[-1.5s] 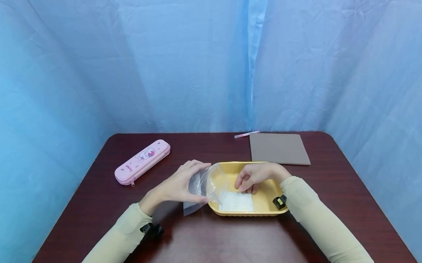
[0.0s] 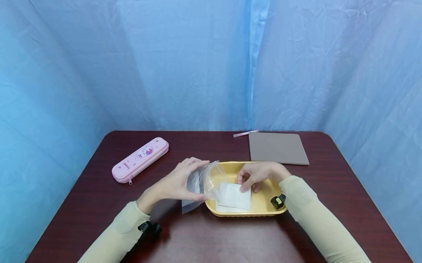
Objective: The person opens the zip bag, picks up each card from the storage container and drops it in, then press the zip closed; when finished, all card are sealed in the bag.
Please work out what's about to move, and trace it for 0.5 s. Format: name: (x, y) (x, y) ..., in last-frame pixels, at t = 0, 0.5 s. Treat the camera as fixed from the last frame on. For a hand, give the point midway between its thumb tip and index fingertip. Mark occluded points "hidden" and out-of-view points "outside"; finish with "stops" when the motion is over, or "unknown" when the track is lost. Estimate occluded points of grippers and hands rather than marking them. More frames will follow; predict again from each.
white card: (234, 196) (236, 175)
right hand: (244, 188) (248, 171)

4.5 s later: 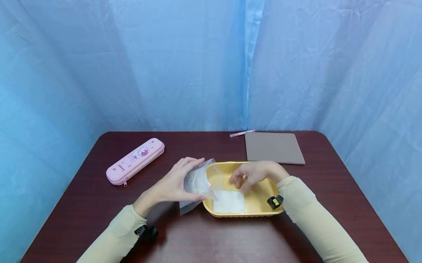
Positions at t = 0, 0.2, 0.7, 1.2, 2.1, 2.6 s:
white card: (229, 202) (229, 202) (230, 203) (234, 201) (233, 193) (237, 163)

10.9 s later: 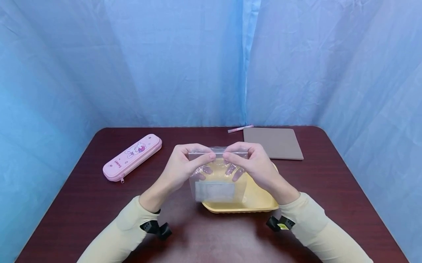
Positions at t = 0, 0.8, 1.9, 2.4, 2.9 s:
left hand: (218, 156) (221, 158) (213, 163) (203, 161) (197, 161)
right hand: (227, 157) (224, 158) (234, 163) (242, 162) (245, 162)

